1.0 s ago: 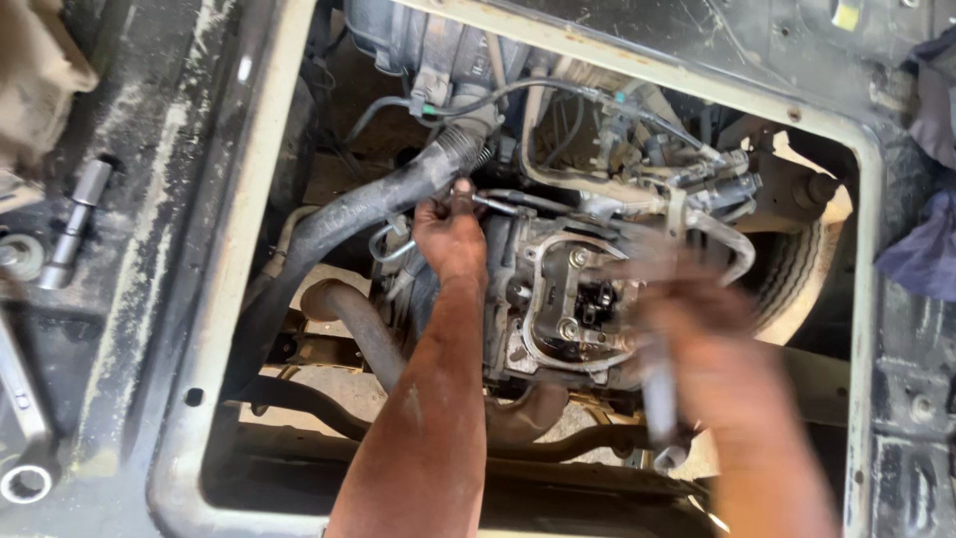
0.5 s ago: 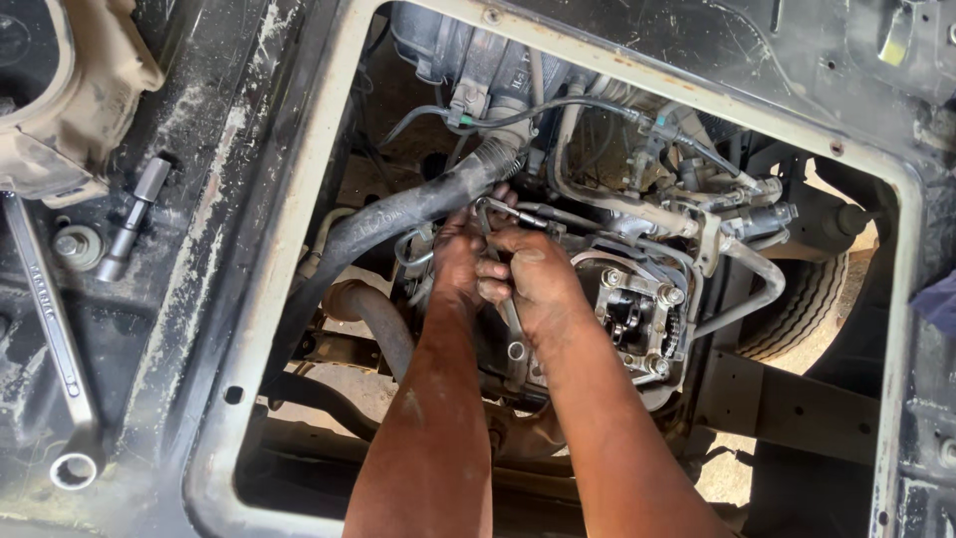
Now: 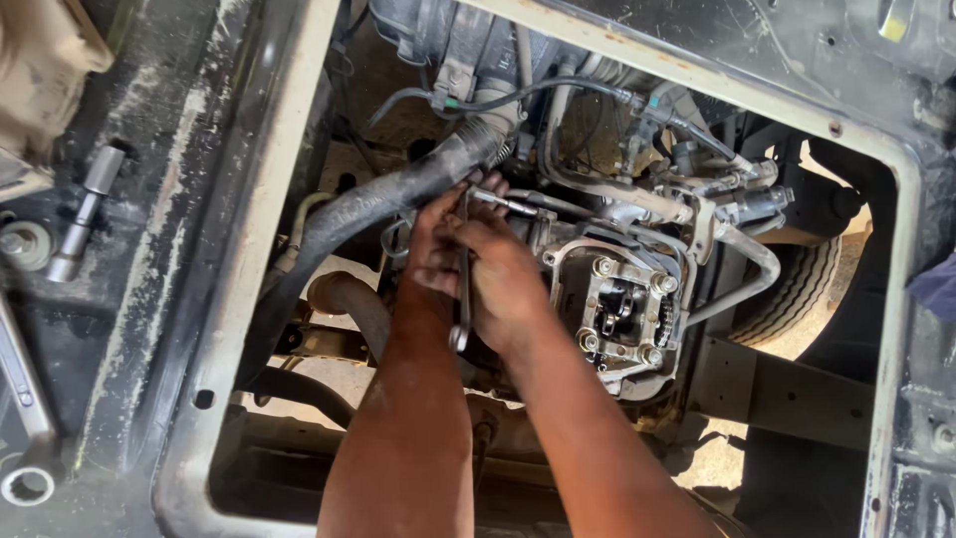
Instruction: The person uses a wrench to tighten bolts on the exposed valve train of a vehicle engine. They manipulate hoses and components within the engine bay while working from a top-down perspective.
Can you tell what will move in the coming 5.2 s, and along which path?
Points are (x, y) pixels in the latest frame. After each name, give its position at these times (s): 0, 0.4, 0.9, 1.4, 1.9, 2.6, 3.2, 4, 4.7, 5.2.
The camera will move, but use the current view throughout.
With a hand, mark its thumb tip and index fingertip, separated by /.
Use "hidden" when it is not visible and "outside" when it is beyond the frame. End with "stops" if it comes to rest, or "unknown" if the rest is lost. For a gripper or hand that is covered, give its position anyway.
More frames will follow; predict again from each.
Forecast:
small metal ring wrench: (463, 272) (465, 266) (505, 125) (554, 128) (560, 149) (519, 175) (527, 273) (746, 239) (732, 230) (739, 225)
thin silver L-shaped key tool: (502, 202) (507, 202) (503, 196) (499, 191) (498, 181) (498, 188) (497, 194) (497, 202) stops
left hand: (453, 188)/(486, 174) (462, 184)/(489, 179) (472, 178)/(489, 178) (509, 190)/(496, 166) (523, 191)/(501, 171) (503, 176)/(514, 186) (482, 186)/(483, 169) (478, 180)/(479, 175) stops
right hand: (454, 229)/(442, 213) (419, 290)/(445, 254) (514, 85)/(507, 97) (597, 62)/(570, 98) (587, 90)/(530, 131) (503, 159)/(499, 172) (489, 243)/(481, 252) (724, 194)/(690, 212) (708, 193)/(676, 213) (714, 186)/(679, 205)

